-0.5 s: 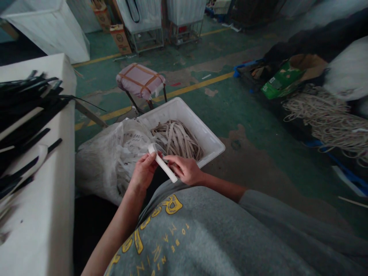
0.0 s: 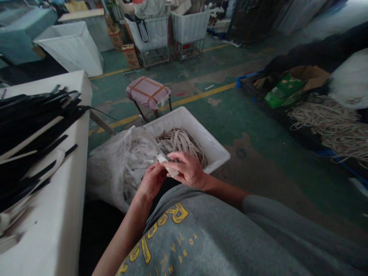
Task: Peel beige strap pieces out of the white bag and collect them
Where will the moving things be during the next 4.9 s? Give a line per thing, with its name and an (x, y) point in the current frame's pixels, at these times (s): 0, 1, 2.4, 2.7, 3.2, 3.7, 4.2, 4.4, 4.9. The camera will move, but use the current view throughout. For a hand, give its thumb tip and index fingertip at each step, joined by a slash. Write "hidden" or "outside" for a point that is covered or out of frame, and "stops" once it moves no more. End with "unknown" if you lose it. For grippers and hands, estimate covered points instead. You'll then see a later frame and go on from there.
beige strap: (168, 166) (188, 172) (130, 166) (157, 163) (180, 146) hidden hidden hidden hidden
left hand: (167, 164)/(168, 165) (157, 146)/(162, 145) (140, 166)/(146, 162) (163, 175)/(176, 179) (151, 178)/(152, 174) (135, 186)/(136, 180) (131, 190)/(134, 186) (136, 189)/(139, 185) (127, 196)/(134, 192)

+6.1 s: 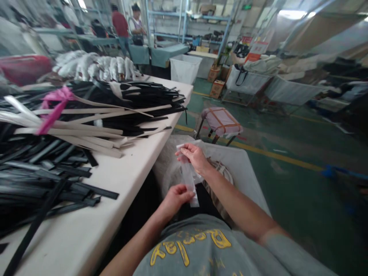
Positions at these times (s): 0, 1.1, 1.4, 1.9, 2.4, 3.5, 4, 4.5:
clear plastic sleeve: (187, 175) (174, 180) (172, 175) (169, 168) (173, 174) hidden hidden (164, 177)
small bunch of beige straps: hidden hidden hidden hidden hidden hidden (100, 162) (151, 148)
left hand: (195, 191)/(195, 191) (175, 168)/(177, 171) (173, 167)/(177, 169) (170, 166)/(176, 172) (169, 166)/(172, 170) unknown
right hand: (178, 147)/(179, 148) (103, 150)/(105, 128) (105, 145)/(104, 141) (107, 147)/(106, 146) (113, 158)/(112, 159) (87, 183)/(89, 161) (90, 168)/(87, 168) (151, 155)/(162, 158)

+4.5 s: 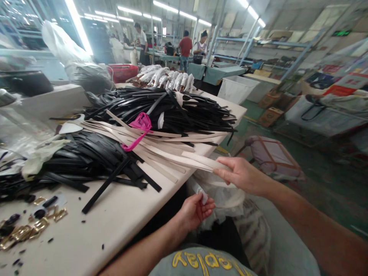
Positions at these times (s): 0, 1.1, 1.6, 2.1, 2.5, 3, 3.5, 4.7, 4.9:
clear plastic sleeve: (201, 194) (212, 198) (217, 199) (211, 196) (213, 200) (215, 200) (285, 217) (283, 232) (290, 234)
small bunch of beige straps: (210, 163) (252, 261) (231, 223) (243, 232) (282, 260) (274, 238) outside outside outside
left hand: (203, 192)/(208, 197) (211, 198)/(218, 201) (217, 198)/(223, 203) (215, 200)/(219, 202) (214, 199)/(217, 203) (219, 203)/(221, 208) (333, 256)/(327, 257) (305, 268)/(291, 265) (309, 275)/outside
right hand: (211, 170)/(217, 177) outside (236, 234)/(227, 229) (243, 247)/(235, 256) outside (258, 249)/(261, 261) outside outside outside

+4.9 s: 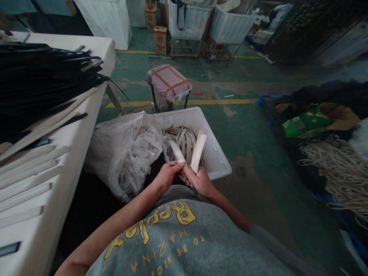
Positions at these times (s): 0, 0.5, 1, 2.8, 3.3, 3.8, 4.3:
clear plastic sleeve: (171, 145) (168, 148) (166, 148) (171, 148) (169, 157) (166, 158) (184, 178)
small bunch of beige straps: (195, 159) (192, 164) (191, 164) (204, 179) (199, 144) (196, 135) (207, 154)
left hand: (183, 161)/(184, 166) (178, 158)/(179, 160) (174, 156)/(176, 158) (162, 123)/(165, 124) (159, 147)/(164, 145) (168, 163)/(168, 150) (186, 178)/(183, 177)
right hand: (184, 169)/(183, 179) (180, 172)/(179, 181) (179, 173)/(178, 181) (195, 190)/(197, 196) (187, 157)/(186, 144) (180, 156)/(174, 160) (189, 174)/(188, 180)

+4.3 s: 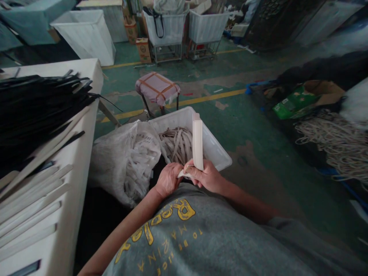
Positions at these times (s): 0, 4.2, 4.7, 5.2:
small bunch of beige straps: (198, 147) (158, 125) (121, 125) (106, 129)
clear plastic sleeve: hidden (148, 145) (130, 164) (120, 169)
right hand: (184, 168)/(185, 174) (150, 147)/(149, 152) (122, 149)/(127, 150) (100, 147)/(107, 150)

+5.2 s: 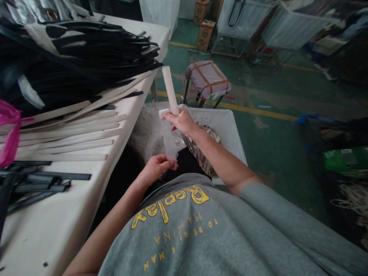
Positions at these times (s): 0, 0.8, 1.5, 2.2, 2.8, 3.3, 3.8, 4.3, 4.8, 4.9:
small bunch of beige straps: (173, 98) (185, 144) (177, 148) (178, 147) (232, 139) (229, 144) (220, 146) (219, 144) (220, 140) (218, 142)
clear plastic sleeve: (168, 138) (159, 135) (157, 133) (160, 134) (231, 114) (225, 129) (214, 128) (215, 130) (215, 138) (211, 136)
left hand: (176, 161)/(175, 162) (163, 134)/(163, 138) (163, 132)/(164, 137) (170, 137)/(169, 141) (235, 137)/(228, 144) (229, 137)/(222, 141) (220, 136)/(213, 139) (220, 140)/(213, 143) (217, 144)/(211, 147) (214, 141)/(208, 143)
right hand: (162, 111)/(162, 117) (186, 155)/(187, 165) (181, 162)/(184, 170) (181, 159)/(183, 168) (230, 153)/(224, 160) (228, 154)/(223, 156) (219, 156)/(218, 160) (217, 155)/(216, 159) stops

